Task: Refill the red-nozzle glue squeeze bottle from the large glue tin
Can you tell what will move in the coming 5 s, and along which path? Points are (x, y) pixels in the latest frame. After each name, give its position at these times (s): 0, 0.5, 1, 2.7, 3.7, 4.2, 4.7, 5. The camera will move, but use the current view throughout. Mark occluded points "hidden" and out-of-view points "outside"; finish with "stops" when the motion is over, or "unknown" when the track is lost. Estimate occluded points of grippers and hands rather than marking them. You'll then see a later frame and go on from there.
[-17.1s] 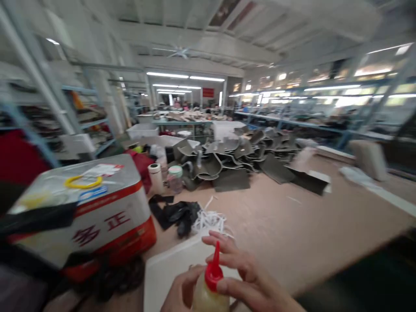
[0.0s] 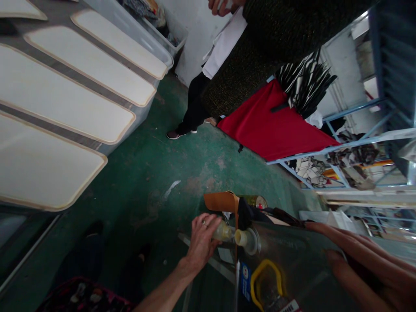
large red and white glue tin: hidden hidden (277, 267) (272, 264) hidden hidden (259, 256) (257, 258)

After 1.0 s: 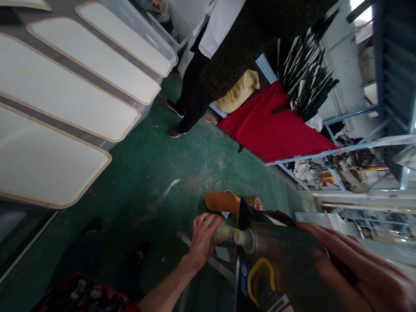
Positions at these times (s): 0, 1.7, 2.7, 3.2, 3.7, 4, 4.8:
large red and white glue tin: (285, 269) (279, 266) hidden hidden (266, 258) (264, 259) (261, 262)

